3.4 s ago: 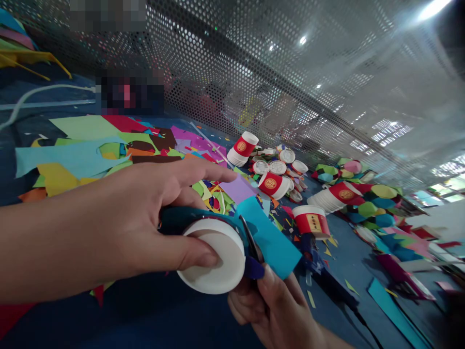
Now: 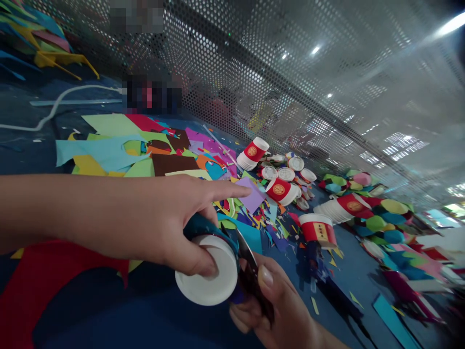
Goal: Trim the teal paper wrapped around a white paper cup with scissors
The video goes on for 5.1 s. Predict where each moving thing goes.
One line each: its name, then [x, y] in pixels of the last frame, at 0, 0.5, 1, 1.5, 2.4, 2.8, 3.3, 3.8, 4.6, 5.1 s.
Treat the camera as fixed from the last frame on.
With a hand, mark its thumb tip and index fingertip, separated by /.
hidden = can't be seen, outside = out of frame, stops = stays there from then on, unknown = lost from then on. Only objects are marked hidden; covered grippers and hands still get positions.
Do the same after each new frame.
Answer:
white paper cup with teal paper: [207, 265] [207, 265] [209, 265] [210, 262] [207, 260] [206, 263] [204, 275] [203, 279] [199, 292] [196, 294]
dark-handled scissors: [250, 269] [249, 270] [249, 269] [251, 268] [247, 262] [245, 262] [242, 268] [240, 269] [235, 275] [233, 275]
left hand: [212, 258]/[251, 186] [208, 258]/[249, 191] [208, 258]/[248, 190] [217, 258]/[245, 184] [215, 251]/[247, 182] [220, 253]/[249, 182] [215, 267]/[247, 195] [209, 278]/[251, 209] [207, 300]/[243, 195] [212, 309]/[246, 190]
right hand: [257, 265]/[245, 293] [256, 262]/[240, 292] [256, 265]/[244, 292] [260, 266]/[249, 295] [257, 270]/[237, 294] [259, 272]/[246, 299] [253, 276]/[234, 302] [251, 274]/[235, 302] [244, 283]/[234, 306] [238, 280]/[232, 312]

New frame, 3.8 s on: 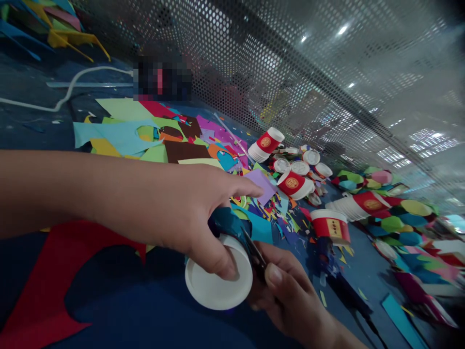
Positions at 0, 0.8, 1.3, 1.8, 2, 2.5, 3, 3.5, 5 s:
white paper cup with teal paper: [220, 265] [216, 276] [214, 278] [219, 271] [222, 266] [224, 253] [252, 188] [259, 195] [257, 229]
dark-handled scissors: [256, 258] [250, 264] [248, 263] [251, 255] [273, 255] [277, 237] [326, 248] [289, 232] [288, 239]
left hand: [227, 264]/[269, 199] [225, 284]/[260, 185] [231, 294]/[265, 180] [229, 292]/[268, 180] [232, 285]/[265, 176] [257, 278]/[259, 179] [268, 218]/[249, 189] [274, 212]/[252, 196] [264, 249]/[249, 234]
right hand: [268, 263]/[249, 289] [260, 271]/[247, 292] [256, 268]/[246, 298] [261, 265]/[249, 295] [289, 266]/[258, 276] [234, 265]/[266, 252] [306, 253]/[284, 254] [311, 234]/[268, 246] [291, 239]/[273, 265]

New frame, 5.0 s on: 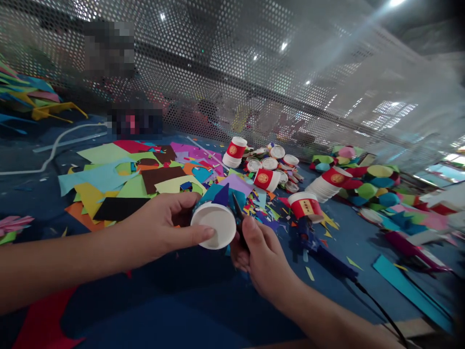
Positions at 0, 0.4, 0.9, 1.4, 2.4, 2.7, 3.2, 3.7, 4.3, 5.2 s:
white paper cup with teal paper: [214, 220] [213, 219] [211, 220] [205, 221] [213, 232] [215, 238] [215, 239] [212, 203] [212, 215] [216, 235]
dark-handled scissors: [240, 221] [240, 223] [239, 222] [234, 225] [276, 207] [273, 211] [277, 212] [256, 230] [244, 228] [243, 233]
left hand: [218, 233]/[212, 227] [217, 232]/[213, 224] [213, 232]/[209, 227] [206, 234]/[204, 233] [215, 240]/[206, 240] [217, 247]/[206, 249] [215, 249]/[206, 250] [218, 213]/[215, 208] [212, 227]/[209, 224] [218, 245]/[214, 245]
right hand: [236, 219]/[238, 248] [240, 220]/[239, 247] [243, 217]/[244, 250] [239, 216]/[233, 249] [240, 222]/[259, 227] [232, 225]/[257, 230] [233, 225]/[258, 230] [298, 258]/[240, 246] [244, 215]/[231, 245] [244, 218]/[240, 259]

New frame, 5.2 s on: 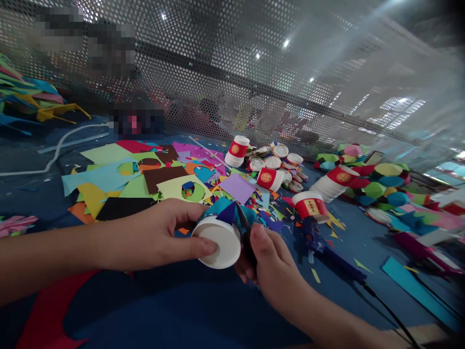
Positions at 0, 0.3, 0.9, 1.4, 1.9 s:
left hand: [221, 246]/[216, 246] [223, 246]/[214, 243] [221, 242]/[214, 237] [217, 244]/[210, 241] [218, 235]/[212, 232]
right hand: [247, 219]/[243, 261] [253, 220]/[249, 264] [258, 219]/[251, 268] [247, 218]/[243, 273] [247, 217]/[237, 261]

